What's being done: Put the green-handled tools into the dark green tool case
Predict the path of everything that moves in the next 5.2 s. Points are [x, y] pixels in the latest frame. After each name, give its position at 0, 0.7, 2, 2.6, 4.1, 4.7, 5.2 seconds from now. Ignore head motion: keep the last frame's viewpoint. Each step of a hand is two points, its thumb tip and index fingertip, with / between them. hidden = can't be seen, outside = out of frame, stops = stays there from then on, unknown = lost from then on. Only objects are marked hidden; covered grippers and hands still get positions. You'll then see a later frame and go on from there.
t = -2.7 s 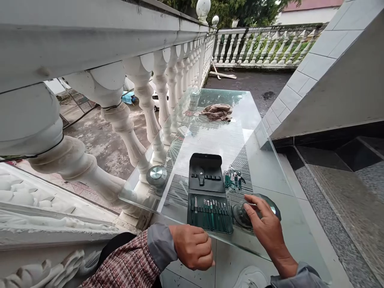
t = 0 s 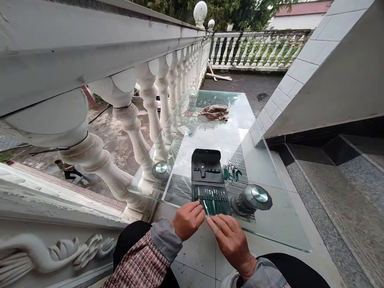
right hand: [217, 228]/[206, 219] [209, 213]/[208, 202] [227, 203]/[226, 192] [230, 225]/[234, 207] [212, 217]/[205, 209] [209, 216]/[204, 211] [207, 213]/[205, 203]

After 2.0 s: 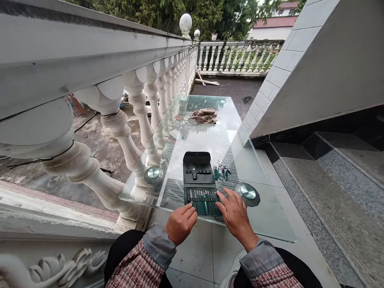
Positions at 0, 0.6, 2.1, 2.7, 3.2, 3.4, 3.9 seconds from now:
right hand: [219, 203]/[217, 193] [223, 225]/[226, 207] [205, 219]/[197, 212] [202, 218]/[197, 214] [200, 215]/[197, 205] [198, 217]/[194, 207] [199, 221]/[199, 206]

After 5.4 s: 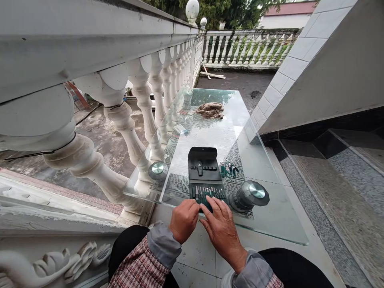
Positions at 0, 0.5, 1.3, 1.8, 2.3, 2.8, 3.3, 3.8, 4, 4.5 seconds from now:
green-handled cuticle nippers: [235, 170] [235, 170] [235, 170] [235, 170] [235, 170] [235, 170] [233, 166] [232, 165] [235, 163] [227, 168]
left hand: [197, 208]/[201, 211] [198, 208]/[201, 210] [198, 209]/[202, 211] [202, 210]/[206, 211] [213, 196]/[216, 189] [216, 196]/[215, 180] [219, 201]/[217, 183] [219, 200]/[217, 182] [220, 199]/[217, 182] [217, 197]/[214, 182]
right hand: [203, 217]/[201, 206] [212, 217]/[211, 202] [210, 219]/[206, 206] [216, 209]/[217, 194] [256, 158]/[258, 152] [241, 161]/[240, 161] [235, 164]/[234, 166] [235, 164]/[234, 167] [237, 161]/[237, 166] [229, 169]/[228, 172]

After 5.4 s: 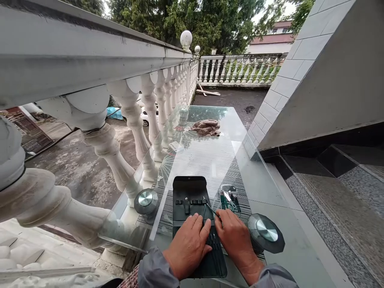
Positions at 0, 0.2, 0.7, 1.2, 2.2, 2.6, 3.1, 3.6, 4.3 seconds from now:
large green nail clipper: [223, 202] [223, 202] [230, 197] [221, 192] [187, 190] [186, 199] [186, 205] stops
left hand: [212, 250]/[210, 223] [212, 250]/[207, 225] [213, 250]/[208, 222] [215, 250]/[208, 223] [216, 257]/[210, 224] [216, 257]/[208, 225] [214, 255]/[209, 224] [211, 253]/[209, 223] [216, 258]/[210, 225]
right hand: [216, 216]/[215, 219] [219, 214]/[218, 214] [236, 198]/[232, 195] [221, 193]/[220, 186] [183, 184]/[185, 182] [182, 187]/[189, 198] [218, 177]/[214, 176] [244, 198]/[242, 200] [240, 201]/[237, 197]

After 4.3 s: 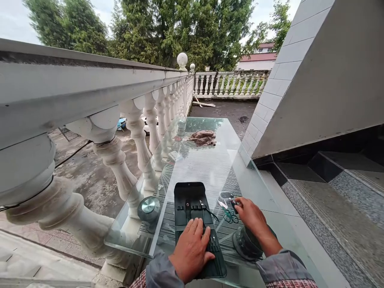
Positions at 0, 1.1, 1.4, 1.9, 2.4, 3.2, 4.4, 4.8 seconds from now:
green nail clipper: [234, 203] [199, 197] [200, 200] [200, 209] stops
small green nail clipper: [229, 204] [229, 204] [229, 204] [229, 204] [229, 202] [194, 198] [196, 209] [196, 209]
right hand: [237, 206]/[235, 202] [200, 193]/[199, 192] [200, 195]/[198, 197] [229, 185]/[226, 185] [229, 200]/[227, 200] [194, 189]/[194, 191] [227, 186]/[224, 183] [230, 209]/[231, 211]

